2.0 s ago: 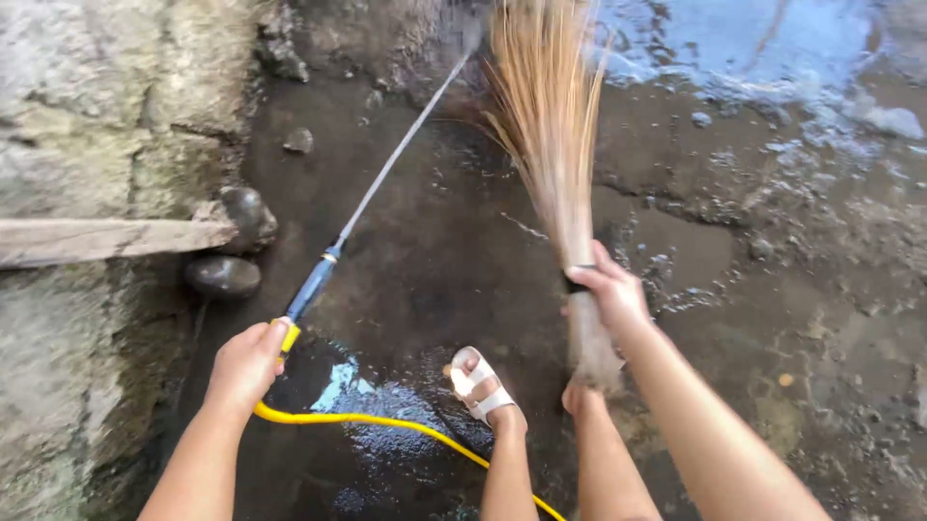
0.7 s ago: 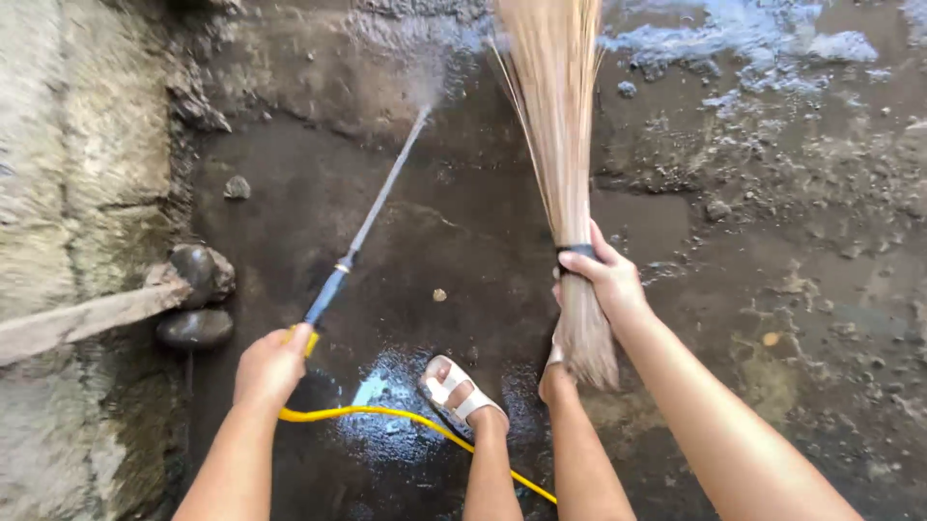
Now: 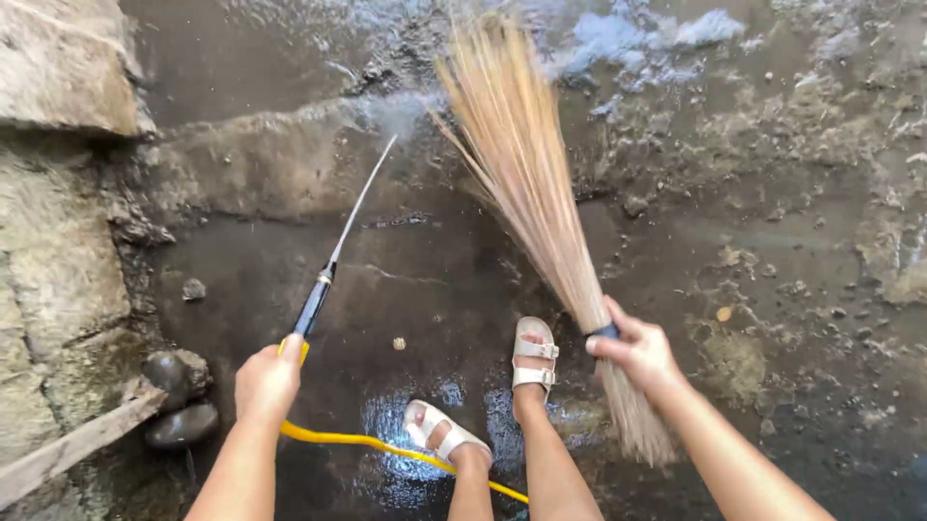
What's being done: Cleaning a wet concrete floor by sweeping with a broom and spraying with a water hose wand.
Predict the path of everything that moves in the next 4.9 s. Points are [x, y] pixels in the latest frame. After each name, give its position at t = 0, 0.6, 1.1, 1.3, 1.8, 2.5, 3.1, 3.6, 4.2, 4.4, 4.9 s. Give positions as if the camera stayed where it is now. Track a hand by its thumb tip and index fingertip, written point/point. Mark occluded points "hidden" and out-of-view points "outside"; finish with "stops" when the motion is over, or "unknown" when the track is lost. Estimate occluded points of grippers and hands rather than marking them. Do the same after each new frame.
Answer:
straw stick broom: [547, 232] [656, 257] [500, 354] [400, 261] [441, 308] [411, 259] [486, 321] [541, 388] [383, 246] [502, 327] [602, 420]
black spray wand with yellow hose: [311, 308] [378, 229] [369, 204] [365, 192] [394, 215] [348, 183] [338, 178] [349, 190] [354, 184] [357, 180] [346, 199]
left hand: [295, 330]/[292, 361] [349, 243]/[324, 247] [337, 202]/[305, 206] [325, 196]/[296, 206] [361, 217]/[329, 225] [310, 194]/[283, 197] [311, 181]/[278, 186] [320, 204]/[289, 209] [319, 191]/[291, 195] [332, 189]/[303, 191] [318, 205]/[287, 206]
right hand: [592, 349]/[604, 304] [694, 382]/[717, 348] [432, 393]/[447, 395] [337, 415]/[386, 380] [379, 403]/[432, 384] [368, 398]/[409, 366] [396, 375]/[441, 377] [429, 469]/[467, 450] [393, 398]/[422, 361] [452, 462]/[501, 425] [500, 470]/[526, 476]

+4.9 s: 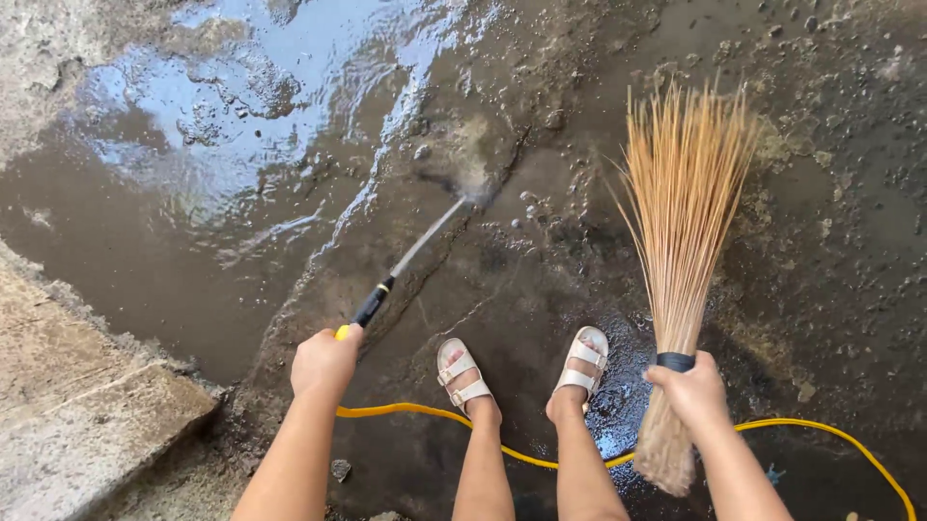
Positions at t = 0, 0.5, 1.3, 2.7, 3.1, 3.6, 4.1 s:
straw stick broom: [681, 275] [437, 273] [400, 283] [626, 152] [752, 213] [619, 221] [835, 463]
black spray wand with yellow hose: [369, 307] [346, 276] [366, 268] [509, 162] [518, 136] [582, 157] [595, 226]
left hand: [357, 326]/[341, 347] [332, 297]/[324, 324] [350, 288]/[341, 314] [497, 172]/[469, 197] [502, 144]/[475, 165] [570, 161]/[526, 176] [589, 223]/[548, 223]
right hand: [648, 378]/[672, 365] [472, 354]/[490, 308] [501, 336]/[489, 297] [668, 278]/[676, 236] [685, 255]/[690, 263] [616, 340]/[649, 307] [740, 494]/[744, 501]

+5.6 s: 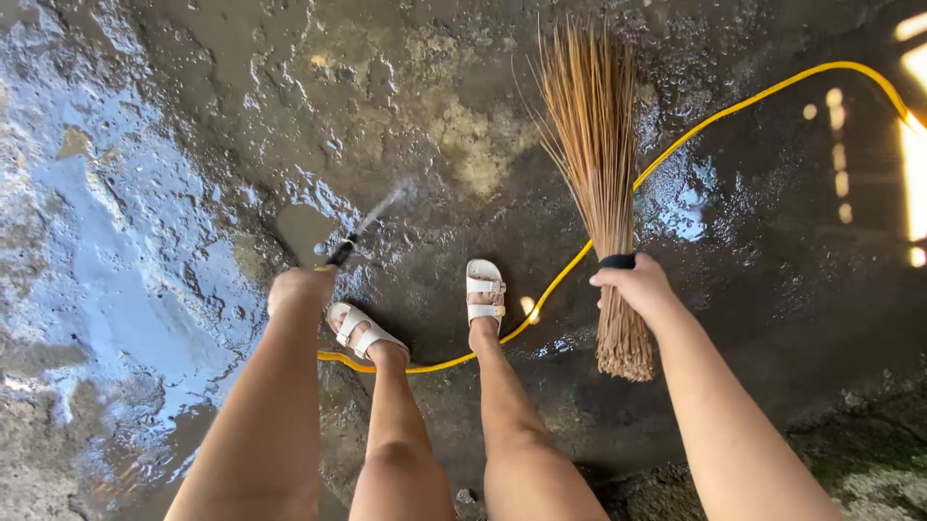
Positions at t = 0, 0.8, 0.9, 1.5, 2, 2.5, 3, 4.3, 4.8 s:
straw stick broom: [603, 195] [592, 210] [593, 206] [504, 250] [353, 217] [281, 260] [244, 239] [417, 88] [465, 79]
black spray wand with yellow hose: [338, 256] [325, 259] [307, 251] [260, 267] [168, 293] [141, 306] [206, 268] [294, 144] [302, 77]
left hand: [336, 266]/[306, 287] [316, 276]/[294, 294] [302, 268]/[292, 295] [249, 285]/[246, 312] [159, 318]/[172, 347] [138, 329]/[161, 359] [195, 296]/[210, 320] [291, 170]/[293, 204] [305, 94]/[300, 138]
right hand: [597, 278]/[610, 270] [579, 283]/[590, 280] [582, 283]/[592, 282] [481, 331]/[492, 328] [418, 328]/[428, 286] [324, 344]/[328, 312] [328, 337]/[335, 295] [490, 204]/[501, 152] [503, 164]/[521, 133]

